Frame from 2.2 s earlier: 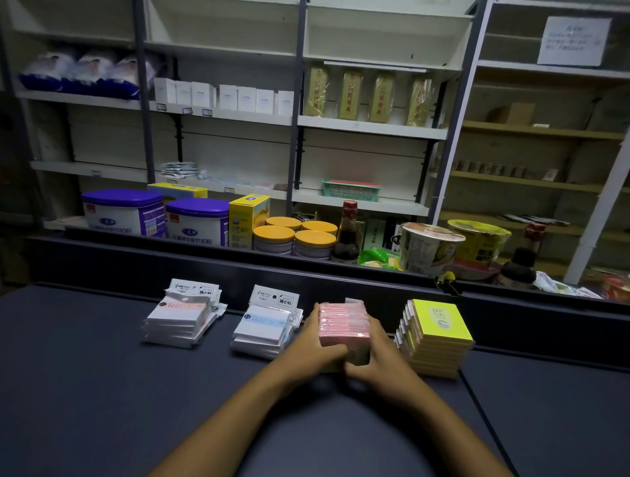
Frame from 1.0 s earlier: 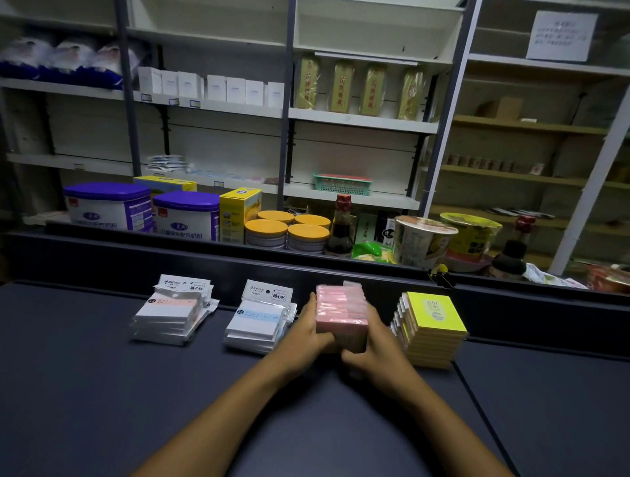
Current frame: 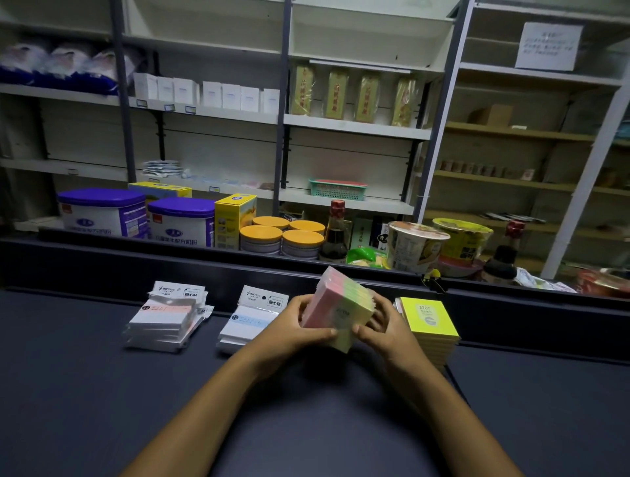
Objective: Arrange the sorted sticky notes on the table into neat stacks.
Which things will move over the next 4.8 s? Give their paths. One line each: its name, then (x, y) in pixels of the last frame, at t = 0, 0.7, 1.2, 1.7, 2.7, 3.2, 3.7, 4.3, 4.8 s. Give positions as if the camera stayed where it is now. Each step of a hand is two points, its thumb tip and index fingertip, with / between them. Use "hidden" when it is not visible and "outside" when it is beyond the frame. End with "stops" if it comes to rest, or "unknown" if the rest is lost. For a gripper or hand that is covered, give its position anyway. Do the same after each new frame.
stack of pink, green and yellow sticky notes: (339, 308) (336, 332) (343, 310) (336, 322) stops
left hand: (338, 337)/(323, 300) (323, 354)/(335, 318) (326, 323)/(331, 309) (328, 309)/(316, 340) (326, 313)/(307, 346) (226, 316)/(222, 309) (241, 318)/(237, 307) (238, 328)/(246, 298) (228, 334)/(247, 301)
right hand: (346, 337)/(360, 295) (345, 368)/(343, 311) (350, 332)/(349, 314) (347, 315)/(345, 340) (348, 315)/(367, 294) (253, 328)/(265, 296) (260, 321)/(276, 312) (263, 332)/(267, 299) (261, 331)/(263, 305)

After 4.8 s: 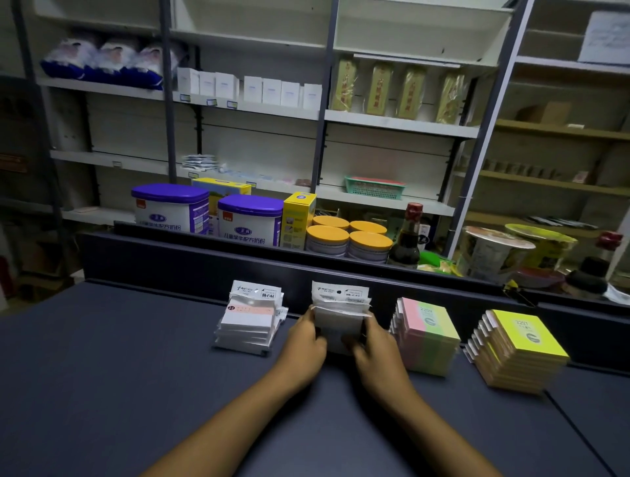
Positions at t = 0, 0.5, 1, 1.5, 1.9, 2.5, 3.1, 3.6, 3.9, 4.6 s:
stack of white sticky note packs with blue stripe: (340, 318) (350, 294) (342, 317) (339, 326) (340, 332) (340, 308) (342, 304) (341, 319) stops
left hand: (314, 339)/(330, 306) (329, 318)/(323, 279) (324, 322)/(324, 290) (321, 335)/(320, 298) (322, 338)/(322, 300) (327, 319)/(319, 280) (327, 327)/(322, 298) (324, 334)/(324, 315) (325, 334)/(326, 315) (325, 316)/(319, 319)
right hand: (349, 338)/(349, 311) (352, 322)/(363, 293) (350, 334)/(360, 296) (348, 341)/(351, 307) (347, 346)/(349, 311) (354, 323)/(360, 292) (348, 341)/(351, 319) (356, 347)/(354, 326) (356, 346)/(355, 326) (356, 328)/(360, 350)

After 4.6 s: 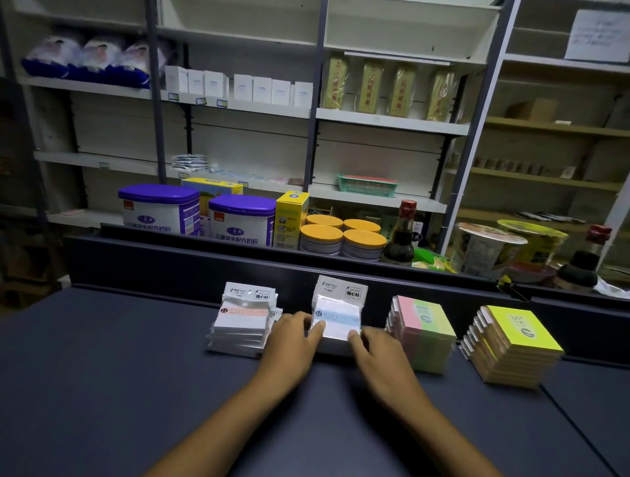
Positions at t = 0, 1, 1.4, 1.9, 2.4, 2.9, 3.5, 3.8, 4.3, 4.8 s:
stack of white sticky note packs with peach stripe: (242, 321) (242, 321) (242, 322) (248, 298) (249, 303) (246, 300) (247, 304) (251, 288) (243, 302) (244, 312)
left hand: (320, 316)/(314, 319) (219, 299)/(214, 306) (230, 312)/(224, 326) (228, 314)/(238, 289) (236, 324)/(248, 289) (233, 320)/(247, 288) (226, 329)/(244, 296) (231, 312)/(223, 269) (232, 311)/(228, 279) (237, 328)/(242, 287)
right hand: (352, 328)/(356, 350) (288, 311)/(298, 307) (261, 312)/(272, 326) (262, 316)/(275, 290) (263, 333)/(253, 296) (266, 327)/(250, 294) (266, 332)/(248, 301) (256, 322)/(271, 288) (232, 330)/(260, 283) (247, 331)/(260, 315)

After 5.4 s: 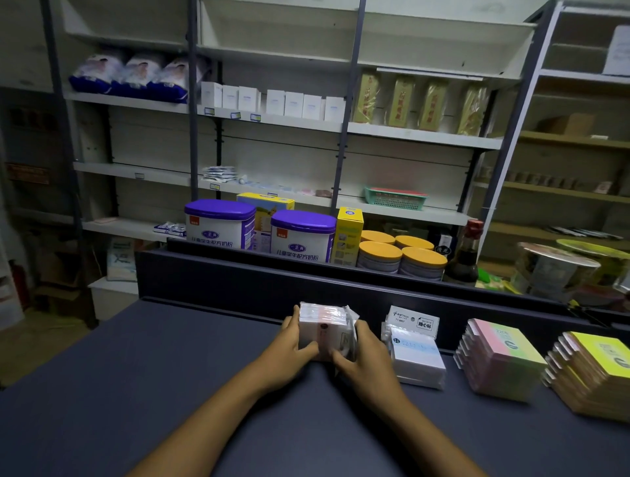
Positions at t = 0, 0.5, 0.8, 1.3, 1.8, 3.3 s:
stack of white sticky note packs with peach stripe: (327, 331) (329, 330) (330, 306) (334, 304) (325, 326) (316, 330)
left hand: (315, 341)/(302, 302) (316, 340)/(315, 306) (316, 321)/(306, 300) (318, 329)/(313, 297) (305, 344)/(307, 315) (309, 318)/(292, 348)
right hand: (332, 350)/(340, 330) (334, 347)/(344, 334) (326, 329)/(351, 300) (337, 339)/(343, 306) (341, 356)/(334, 320) (330, 327)/(339, 361)

